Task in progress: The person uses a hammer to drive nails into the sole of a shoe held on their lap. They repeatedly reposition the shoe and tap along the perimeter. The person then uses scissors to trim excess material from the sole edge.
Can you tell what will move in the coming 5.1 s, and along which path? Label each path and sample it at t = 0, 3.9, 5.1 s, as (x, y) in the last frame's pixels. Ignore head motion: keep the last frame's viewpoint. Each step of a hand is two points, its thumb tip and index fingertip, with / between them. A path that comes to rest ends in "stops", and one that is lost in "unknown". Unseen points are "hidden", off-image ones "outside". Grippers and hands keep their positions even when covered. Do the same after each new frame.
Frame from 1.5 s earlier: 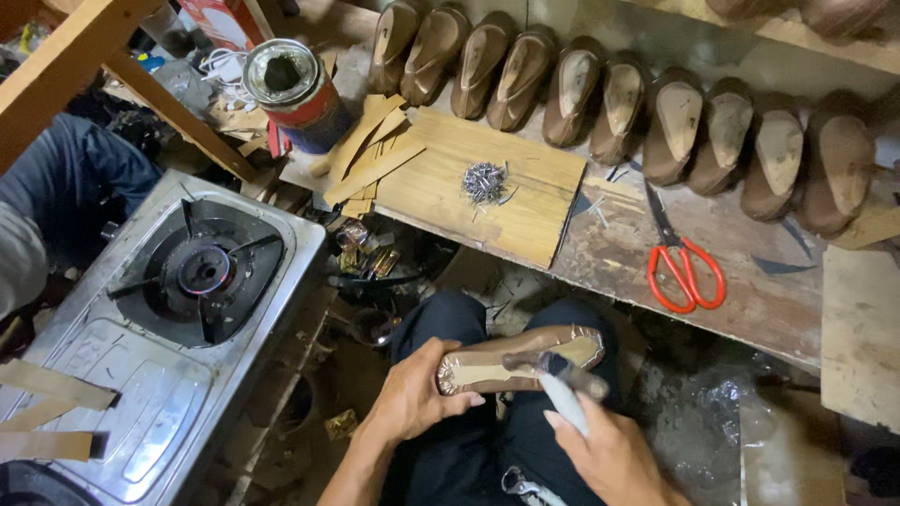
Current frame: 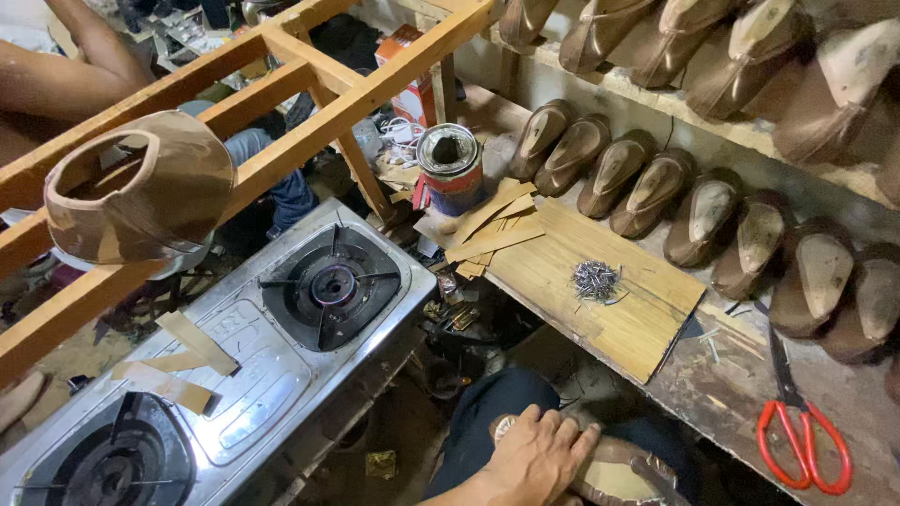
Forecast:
brown shoe on a last: (598, 465) (571, 461) (580, 450)
white-handled hammer pliers: (661, 485) (703, 457) (683, 478)
left hand: (567, 487)/(590, 426) (496, 467)/(510, 443) (527, 432)/(520, 392)
right hand: (635, 461)/(648, 449) (675, 443)/(701, 429) (643, 481)/(664, 474)

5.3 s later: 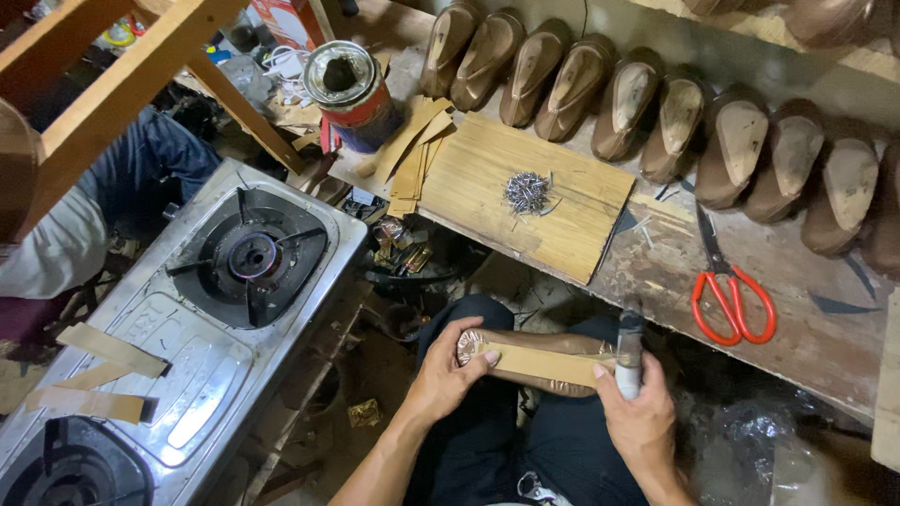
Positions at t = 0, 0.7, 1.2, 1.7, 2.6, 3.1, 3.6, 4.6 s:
white-handled hammer pliers: (630, 358) (579, 405) (663, 436) (710, 352) (721, 306) (721, 306) (705, 294) (627, 444)
tan cardboard strip: (541, 365) (541, 364) (535, 363) (537, 362) (545, 385) (544, 229) (486, 173) (486, 173)
tan cardboard strip: hidden hidden hidden hidden (560, 368) (546, 370) (545, 369) (540, 363)
left hand: (493, 355)/(481, 322) (492, 352)/(482, 323) (489, 352)/(480, 323) (486, 353)/(478, 323) (487, 359)/(480, 328) (490, 356)/(483, 330) (489, 355)/(484, 330) (463, 333)/(478, 327)
right hand: (602, 369)/(627, 354) (587, 445)/(595, 412) (634, 454)/(650, 426) (685, 367)/(714, 341) (598, 409)/(611, 399) (593, 294)/(594, 273) (691, 321)/(718, 290) (599, 454)/(615, 428)

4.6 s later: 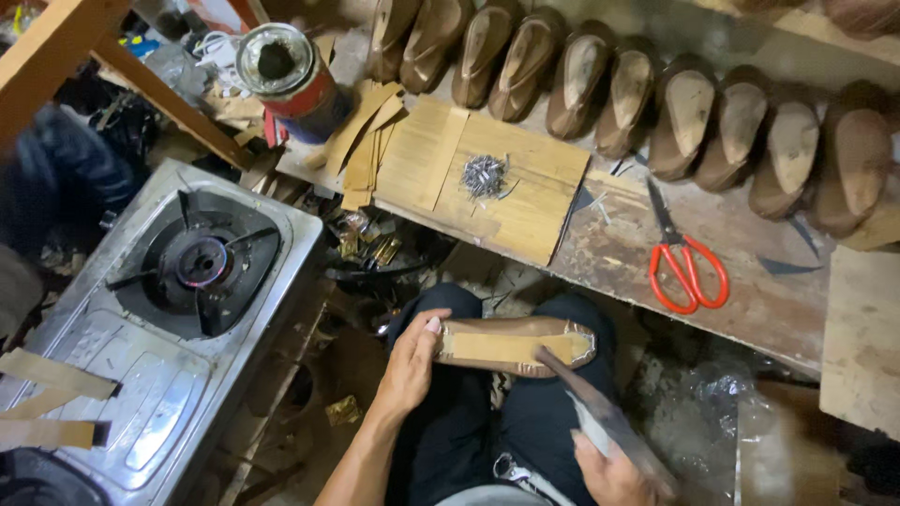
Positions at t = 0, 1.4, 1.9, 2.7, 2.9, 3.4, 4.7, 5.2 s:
brown shoe on a last: (512, 346) (452, 349) (424, 319) (421, 322) (426, 325) (425, 329) (429, 335) (422, 330)
white-handled hammer pliers: (598, 419) (780, 324) stops
red-handled scissors: (678, 253) (671, 255) (571, 399) (553, 423) (550, 419) (550, 415) (548, 426) (544, 420)
tan cardboard strip: (512, 347) (455, 335) (430, 306) (430, 310) (435, 315) (432, 316) (435, 321) (429, 316)
left hand: (433, 324)/(449, 317) (419, 327)/(425, 290) (398, 321)/(385, 281) (406, 336)/(381, 294) (412, 340)/(386, 296) (410, 332)/(386, 291) (409, 334)/(392, 297) (406, 330)/(389, 288)
right hand: (574, 430)/(588, 403) (663, 284)/(687, 237) (566, 426)/(581, 392) (549, 457)/(564, 399) (548, 454)/(566, 401) (554, 452)/(565, 396) (554, 459)/(564, 408) (550, 459)/(560, 403)

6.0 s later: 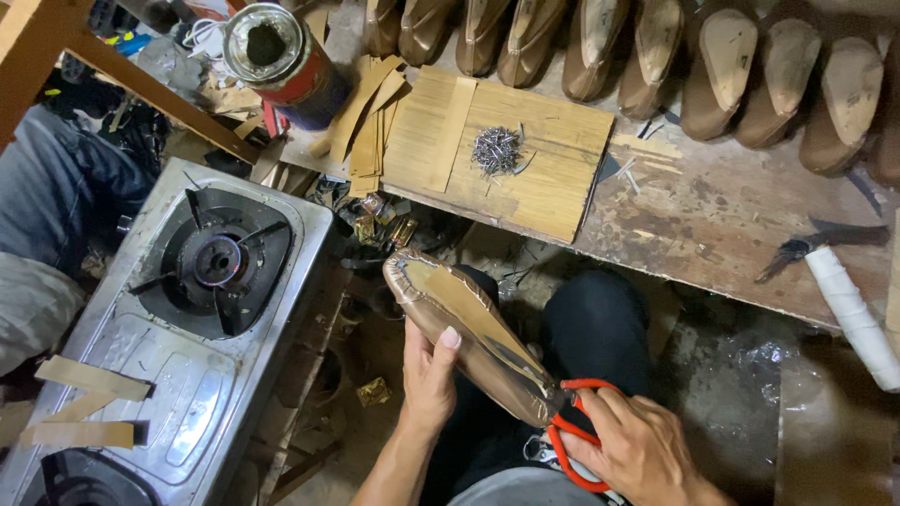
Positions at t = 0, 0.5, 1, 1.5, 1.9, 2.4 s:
brown shoe on a last: (471, 337) (476, 347) (482, 358) (502, 383) (496, 389) (495, 393)
red-handled scissors: (560, 408) (557, 412) (576, 418) (579, 419) (618, 358) (692, 218)
tan cardboard strip: (475, 318) (481, 328) (487, 343) (512, 370) (506, 378) (498, 392)
left hand: (454, 335)/(434, 289) (462, 345)/(449, 297) (451, 341)/(452, 296) (482, 358)/(486, 313) (471, 362)/(487, 321) (482, 388)/(503, 323)
right hand: (567, 440)/(578, 383) (565, 441)/(571, 391) (584, 454)/(586, 397) (589, 455)/(594, 397) (626, 389)/(633, 363) (659, 279)/(680, 252)

